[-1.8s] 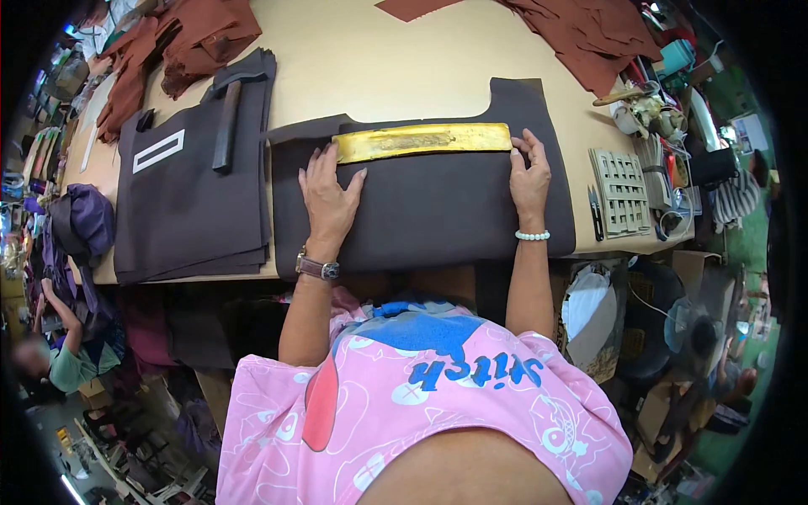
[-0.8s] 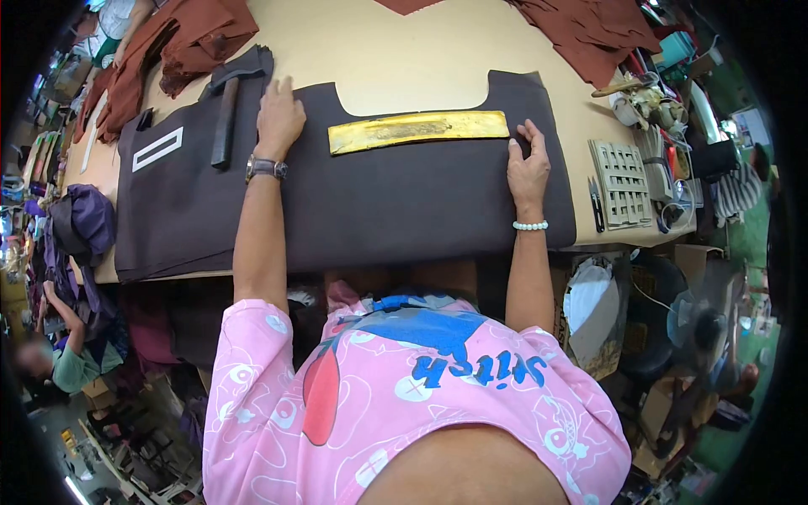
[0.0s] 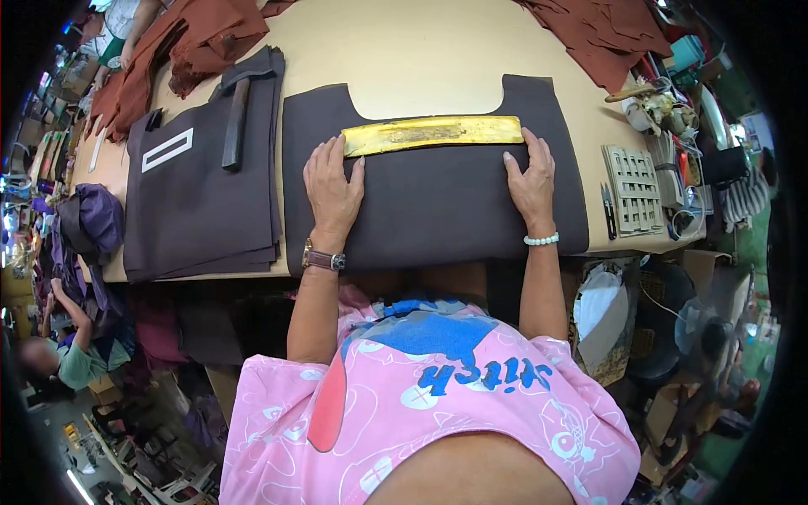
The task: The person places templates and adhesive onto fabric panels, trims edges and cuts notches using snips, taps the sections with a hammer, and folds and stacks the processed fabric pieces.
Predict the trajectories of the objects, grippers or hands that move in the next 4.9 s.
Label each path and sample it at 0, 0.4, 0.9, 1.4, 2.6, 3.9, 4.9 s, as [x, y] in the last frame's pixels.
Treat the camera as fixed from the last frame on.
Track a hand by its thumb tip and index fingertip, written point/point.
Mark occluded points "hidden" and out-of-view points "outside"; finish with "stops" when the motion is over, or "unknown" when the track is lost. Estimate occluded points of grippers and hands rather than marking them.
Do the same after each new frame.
black thread snips: [609, 212] [609, 212] [609, 212] [608, 198] [558, 170] [324, 160] [322, 99]
left hand: [358, 161]/[340, 137] [358, 162]/[348, 142] [361, 161]/[348, 151] [361, 162]/[349, 148] stops
right hand: [510, 155]/[526, 131] [510, 157]/[520, 136] [564, 173]/[575, 160] [608, 209]/[614, 202] [574, 171]/[577, 173] [335, 156]/[335, 149] [507, 131]/[516, 120]

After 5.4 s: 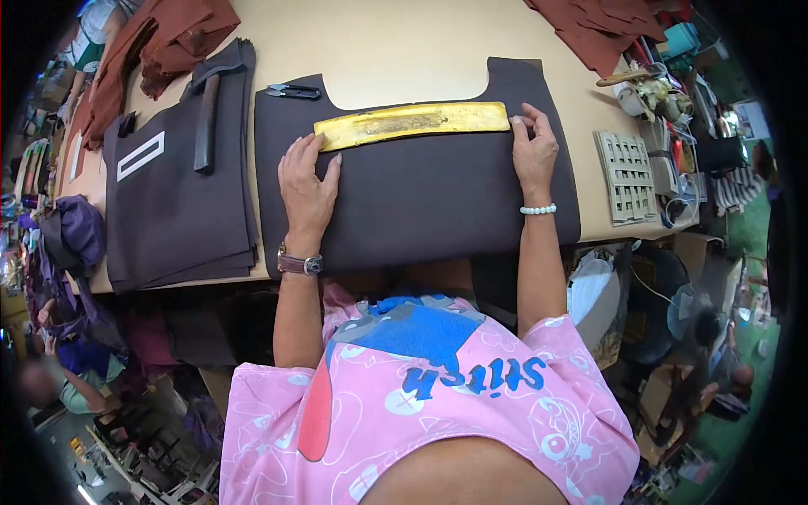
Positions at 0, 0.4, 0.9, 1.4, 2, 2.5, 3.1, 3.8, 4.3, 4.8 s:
left hand: [335, 158]/[320, 136] [335, 158]/[321, 137] [334, 158]/[319, 134] [335, 159]/[320, 135] [335, 159]/[318, 135] [337, 158]/[331, 138] [346, 152]/[351, 131] [352, 143]/[351, 131] stops
right hand: [517, 118]/[525, 107] [524, 118]/[528, 107] [520, 118]/[527, 107] [519, 119]/[525, 108] [517, 118]/[524, 108] [493, 122]/[496, 122] [626, 193]/[626, 189] [608, 162]/[626, 178] [612, 163]/[625, 170] [615, 161]/[618, 161]

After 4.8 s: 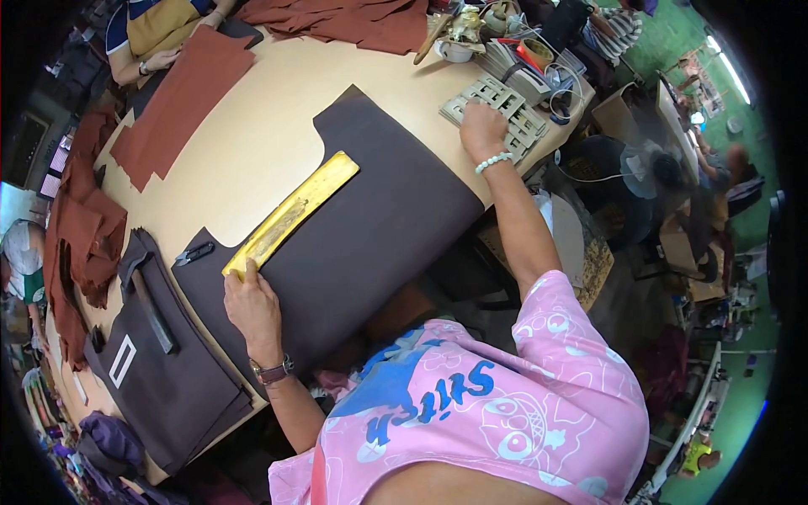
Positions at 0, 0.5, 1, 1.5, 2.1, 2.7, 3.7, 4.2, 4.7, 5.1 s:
beige slotted rectangular frame: hidden hidden [501, 127] [508, 107] [500, 93] [508, 103] [504, 102] [572, 149] [579, 146] [382, 259]
left hand: [255, 273]/[249, 262] [404, 135]/[399, 107] [463, 126]/[460, 107] [465, 125]/[461, 107] [463, 126]/[461, 106] [463, 126]/[460, 108] [466, 133]/[459, 107] [475, 131]/[460, 108] [466, 83]/[445, 68] [348, 271]/[346, 258]
right hand: [470, 115]/[473, 112] [496, 128]/[484, 112] [495, 113]/[496, 108] [525, 92]/[515, 94] [474, 123]/[480, 123] [482, 122]/[486, 120] [474, 124]/[479, 114] [536, 154]/[541, 142] [544, 161]/[538, 162] [393, 278]/[404, 212]

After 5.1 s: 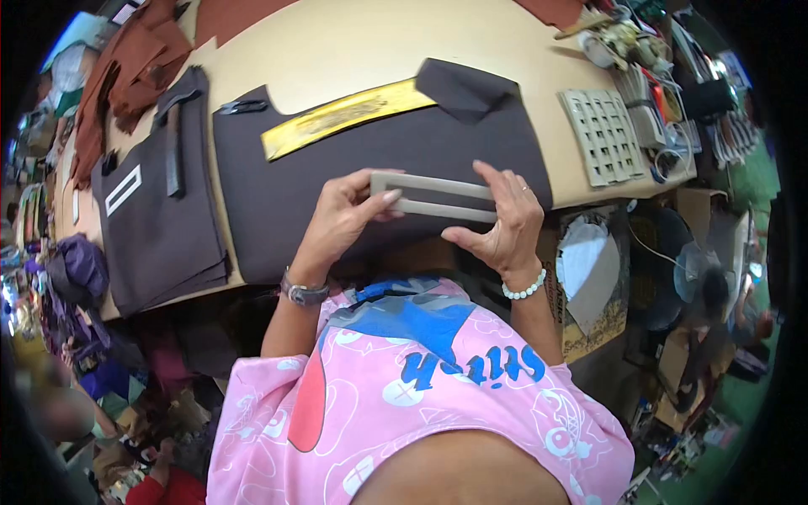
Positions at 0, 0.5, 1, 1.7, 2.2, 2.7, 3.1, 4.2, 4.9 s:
dark brown fabric panel: [372, 164] [372, 164] [372, 164] [372, 164] [376, 174] [372, 175] [358, 176] stops
long yellow template strip: [345, 114] [345, 114] [352, 111] [350, 112] [357, 110] [356, 109] [350, 111] [362, 111] [358, 111]
beige slotted rectangular frame: [436, 198] [366, 160] [377, 139] [352, 149] [362, 146] stops
left hand: [395, 192]/[399, 178] [294, 178]/[286, 154] [286, 148]/[289, 117] [283, 166]/[274, 143] [284, 170]/[274, 146] [286, 171]/[272, 152] [277, 182]/[258, 158] [291, 170]/[271, 145] [290, 172]/[268, 146]
right hand: [439, 223]/[483, 165] [425, 143]/[423, 133] [420, 123]/[425, 115] [360, 138]/[368, 106] [489, 72]/[491, 54] [456, 63]/[455, 39] [458, 110]/[461, 88] [464, 113]/[470, 85] [460, 114]/[467, 85]

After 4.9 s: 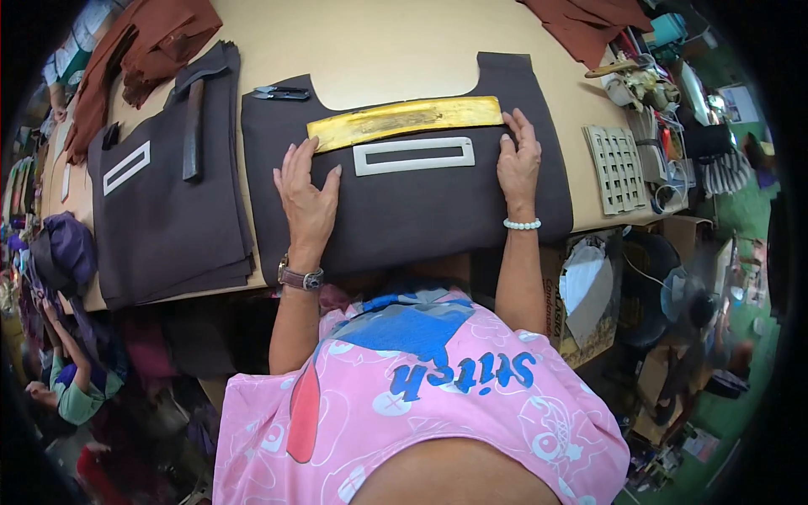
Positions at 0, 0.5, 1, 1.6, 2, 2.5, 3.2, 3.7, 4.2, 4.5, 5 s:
left hand: [335, 171]/[315, 139] [335, 171]/[315, 142] [336, 169]/[317, 142] [338, 170]/[323, 146] [345, 176]/[320, 142] [374, 202]/[366, 173] [376, 201]/[364, 170] [377, 202]/[364, 172] [368, 192]/[367, 160] [362, 187]/[365, 159] [364, 185]/[366, 162]
right hand: [505, 138]/[514, 111] [503, 137]/[512, 111] [496, 135]/[501, 112] [491, 133]/[494, 119] [500, 146]/[505, 122] [484, 171]/[485, 146] [474, 171]/[477, 143] [470, 174]/[477, 143] [351, 179]/[361, 141] [353, 176]/[376, 133] [473, 151]/[490, 123]

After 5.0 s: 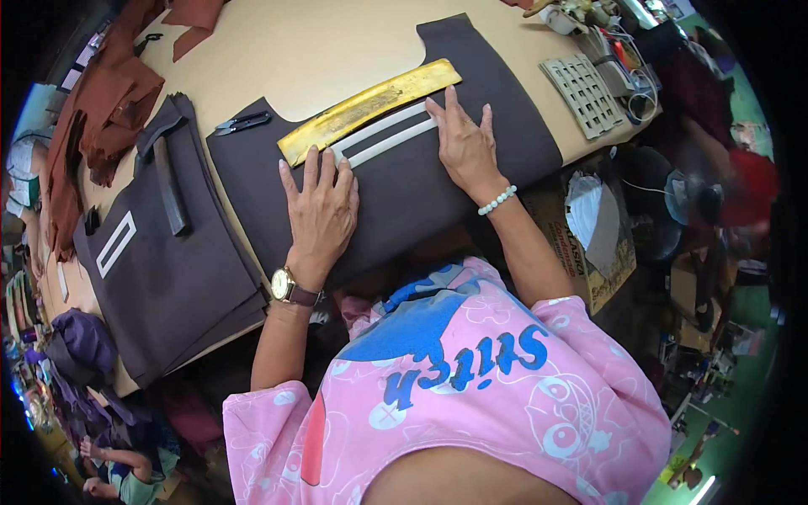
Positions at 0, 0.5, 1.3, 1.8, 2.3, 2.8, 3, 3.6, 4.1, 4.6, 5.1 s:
dark brown fabric panel: [389, 173] [389, 173] [389, 173] [389, 173] [362, 172] [129, 268] [142, 270] [149, 274] stops
long yellow template strip: [369, 107] [369, 107] [370, 103] [501, 31] [512, 44] stops
black thread snips: [242, 122] [242, 122] [242, 122] [242, 122] [242, 122] [242, 122] [242, 122] [221, 150] [185, 171] [547, 94] [529, 111]
beige slotted rectangular frame: [385, 134] [388, 134] [386, 133] [386, 133] [339, 140] [85, 247] [100, 249] [117, 248] stops
left hand: [350, 182]/[344, 159] [347, 181]/[344, 160] [351, 103]/[316, 71] [296, 159]/[252, 145] [217, 224]/[199, 201] [56, 305]/[37, 312] [77, 290]/[57, 294] [130, 218]/[111, 227] [129, 219]/[111, 224] [168, 157]/[166, 146] [141, 208]/[133, 202]
right hand: [442, 116]/[449, 86] [418, 156]/[408, 127] [385, 83]/[392, 47] [508, 57]/[522, 52] [473, 41]/[476, 42] [153, 106]/[136, 91] [159, 146]/[143, 127] [253, 133]/[237, 124] [226, 142]/[216, 134] [547, 95]/[545, 85] [308, 100]/[295, 93]

